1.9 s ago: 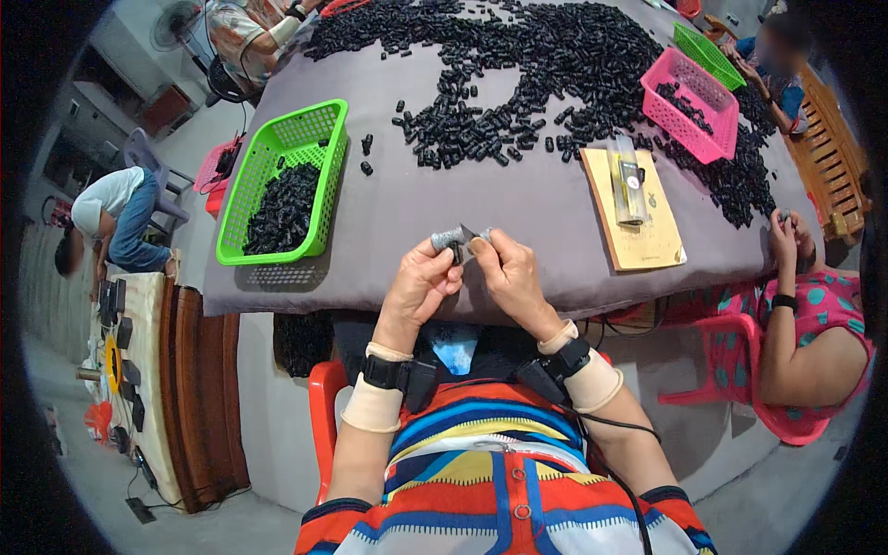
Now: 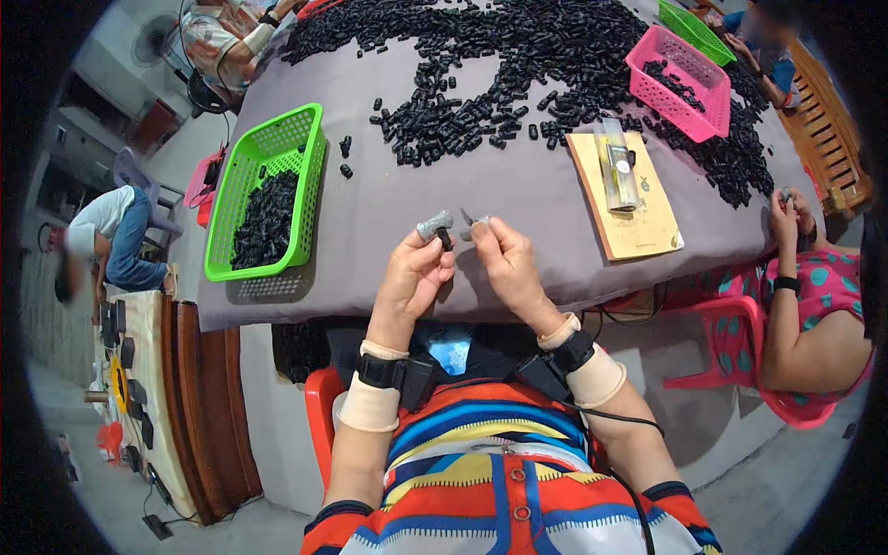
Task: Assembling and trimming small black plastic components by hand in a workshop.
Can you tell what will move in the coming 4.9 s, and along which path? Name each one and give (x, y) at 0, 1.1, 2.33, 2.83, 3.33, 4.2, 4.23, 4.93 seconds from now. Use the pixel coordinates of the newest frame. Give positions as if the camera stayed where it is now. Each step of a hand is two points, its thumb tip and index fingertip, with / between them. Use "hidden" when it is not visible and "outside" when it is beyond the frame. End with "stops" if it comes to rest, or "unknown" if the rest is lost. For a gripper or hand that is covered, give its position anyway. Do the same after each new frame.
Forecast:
small metal trimming blade: (468, 219) (436, 256) (433, 253) (432, 252) (432, 256) (446, 239) (448, 239) (454, 236)
small black plastic part: (445, 239) (435, 244) (434, 243) (434, 242) (435, 244) (373, 234) (355, 229) hidden
left hand: (439, 236)/(446, 218) (428, 246)/(436, 227) (430, 249)/(438, 229) (432, 250)/(438, 231) (430, 249)/(438, 232) (377, 237)/(379, 219) (357, 233)/(357, 215) (424, 152)/(422, 133)
right hand: (477, 229)/(484, 249) (447, 261)/(465, 265) (439, 260)/(459, 263) (439, 260)/(456, 262) (441, 262)/(459, 265) (454, 251)/(469, 258) (456, 249)/(471, 256) (462, 244)/(480, 259)

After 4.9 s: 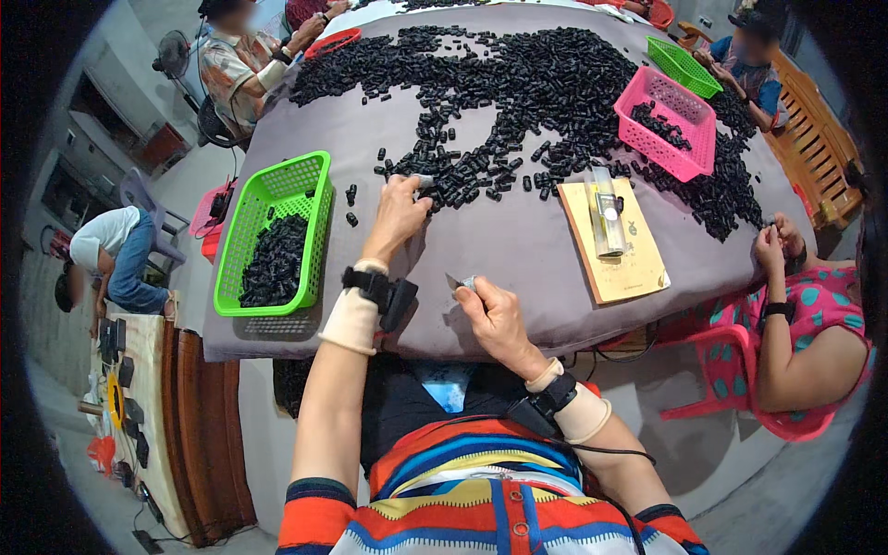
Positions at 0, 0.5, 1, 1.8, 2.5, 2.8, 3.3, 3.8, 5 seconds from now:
small metal trimming blade: (454, 283) (464, 271) (461, 270) (434, 301) (433, 299) (445, 288) (445, 287) (433, 304) (457, 277)
small black plastic part: hidden (451, 242) (437, 288) (431, 290) (434, 291) (431, 294) (430, 293) (429, 292) hidden
left hand: (426, 201)/(424, 182) (453, 247)/(454, 232) (434, 290)/(439, 273) (426, 295)/(433, 279) (430, 299)/(436, 281) (423, 297)/(428, 280) (424, 293)/(430, 281) (423, 295)/(432, 286) (398, 265)/(397, 255)
right hand: (461, 290)/(478, 304) (470, 279)/(480, 297) (469, 279)/(479, 295) (448, 307)/(463, 311) (445, 304)/(460, 309) (451, 297)/(467, 305) (455, 295)/(469, 304) (445, 309)/(461, 312) (461, 288)/(478, 300)

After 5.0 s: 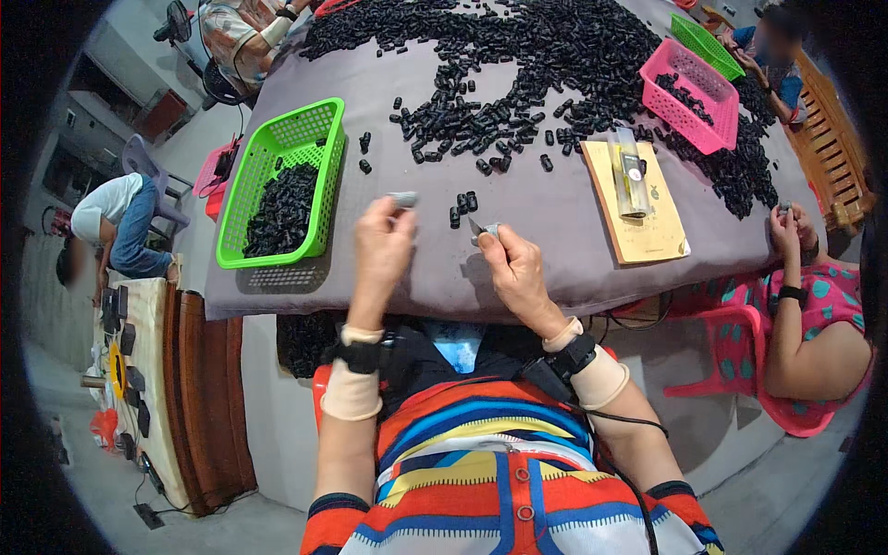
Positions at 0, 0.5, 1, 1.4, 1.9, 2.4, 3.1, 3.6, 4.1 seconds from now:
small metal trimming blade: (475, 228) (476, 225) (472, 228) (452, 251) (448, 255) (446, 254) (445, 256) (445, 256) (462, 236)
small black plastic part: (454, 216) (457, 219) (449, 235) (447, 240) (448, 244) (447, 243) (446, 245) (446, 247) (447, 252)
left hand: (411, 215)/(411, 205) (456, 224)/(446, 220) (447, 234)/(450, 221) (440, 241)/(450, 226) (442, 246)/(451, 230) stops
right hand: (479, 239)/(496, 253) (483, 234)/(499, 251) (480, 238)/(496, 252) (464, 258)/(477, 263) (461, 260)/(474, 265) (458, 262)/(470, 265) (460, 261)/(473, 265) (458, 262)/(471, 266) (472, 246)/(485, 257)

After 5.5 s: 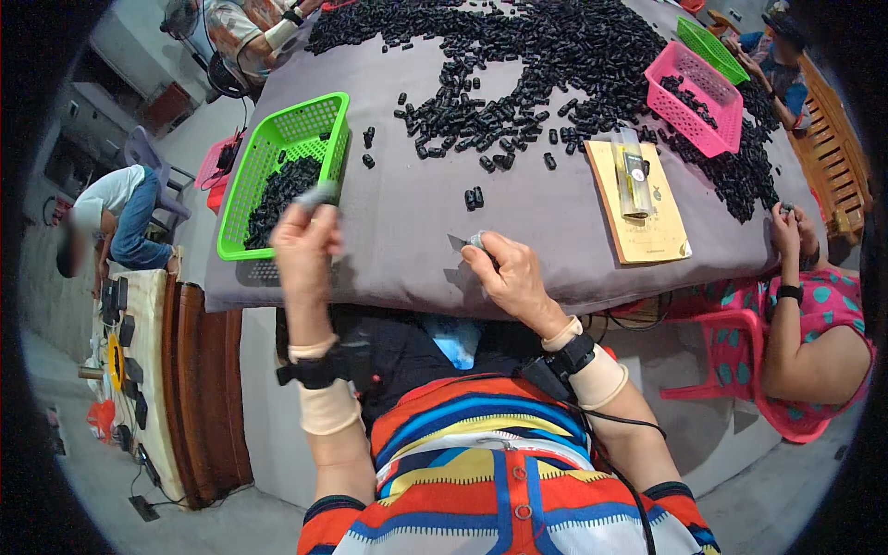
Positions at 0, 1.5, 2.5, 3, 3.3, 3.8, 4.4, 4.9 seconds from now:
small metal trimming blade: (457, 243) (470, 225) (449, 246) (459, 235) (461, 234) (453, 247) stops
small black plastic part: (470, 200) (462, 237) (448, 235) stops
left hand: (331, 206)/(328, 189) (461, 240)/(465, 226) (443, 241)/(450, 228) (443, 244)/(450, 224) (446, 244)/(451, 224) (439, 239)/(448, 221) (444, 246)/(451, 227) (444, 246)/(451, 228)
right hand: (468, 251)/(485, 257) (480, 234)/(489, 249) (461, 255)/(477, 258) (471, 243)/(482, 251) (469, 244)/(484, 251) (463, 254)/(480, 258) stops

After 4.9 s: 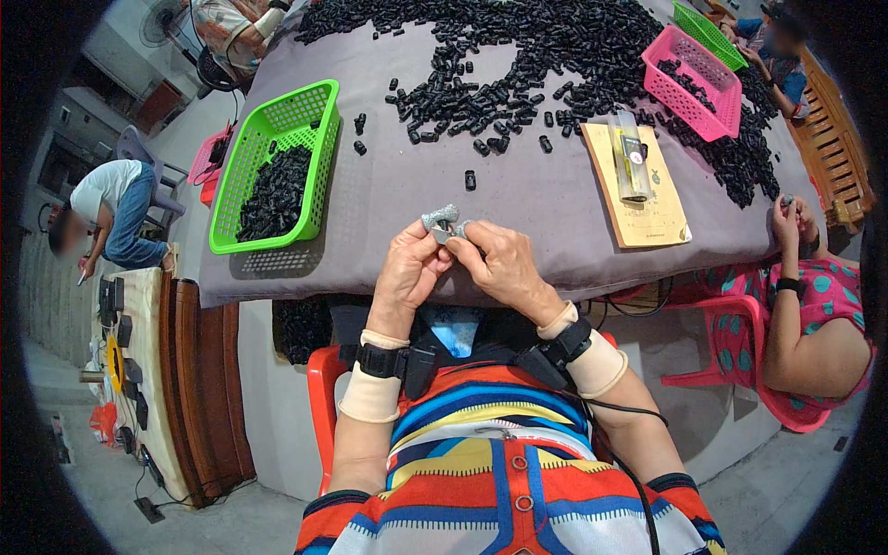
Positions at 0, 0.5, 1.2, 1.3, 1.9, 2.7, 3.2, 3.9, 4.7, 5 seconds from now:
small metal trimming blade: (443, 234) (442, 230) (440, 235) (440, 235) (447, 228) (457, 219) (501, 199) (452, 225) (443, 231) (442, 233)
small black plastic part: (470, 179) (470, 179) (470, 179) (470, 179) (470, 179) (470, 179) (469, 177) (442, 221) stops
left hand: (441, 231)/(448, 213) (441, 232)/(449, 216) (440, 234)/(449, 214) (440, 234)/(449, 214) (442, 232)/(449, 215) (280, 177)/(273, 163) (472, 176)/(463, 168) (436, 222)/(442, 202) (436, 224)/(445, 207) (435, 226)/(445, 210)

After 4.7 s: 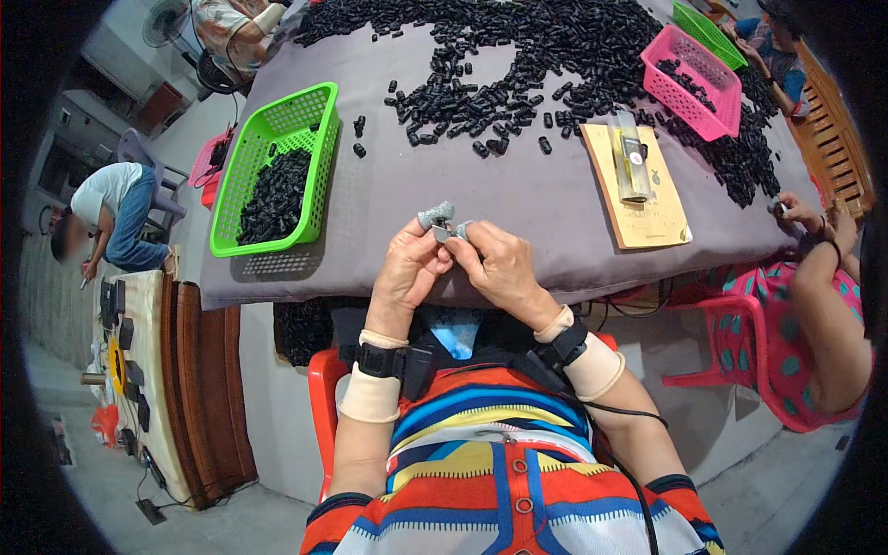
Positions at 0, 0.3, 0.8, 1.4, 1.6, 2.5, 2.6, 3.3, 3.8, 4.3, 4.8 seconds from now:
small metal trimming blade: (443, 233) (442, 236) (441, 235) (451, 225) (447, 225) (451, 230) (452, 228) (447, 228) (491, 202) (487, 198) (471, 208)
small black plastic part: (440, 222) (439, 225) (441, 224) (389, 214) (281, 191) (370, 214) (381, 218) hidden hidden hidden hidden
small black plastic part: (480, 148) (480, 148) (480, 148) (480, 148) (480, 148) (480, 148) (480, 148) (480, 148) (478, 148) (470, 173) (449, 224)
left hand: (435, 227)/(444, 210) (434, 228)/(444, 212) (434, 229)/(443, 212) (386, 218)/(389, 195) (277, 190)/(279, 170) (364, 216)/(368, 191) (373, 216)/(379, 197) (265, 178)/(258, 165) (476, 149)/(472, 134) (471, 181)/(470, 167) (442, 224)/(449, 207)
right hand: (453, 242)/(471, 246) (453, 243)/(471, 248) (452, 243)/(468, 248) (461, 236)/(477, 242) (458, 236)/(471, 241) (460, 239)/(475, 243) (461, 239)/(476, 243) (459, 238)/(472, 241) (494, 210)/(495, 231) (494, 210)/(491, 230) (479, 216)/(493, 235)

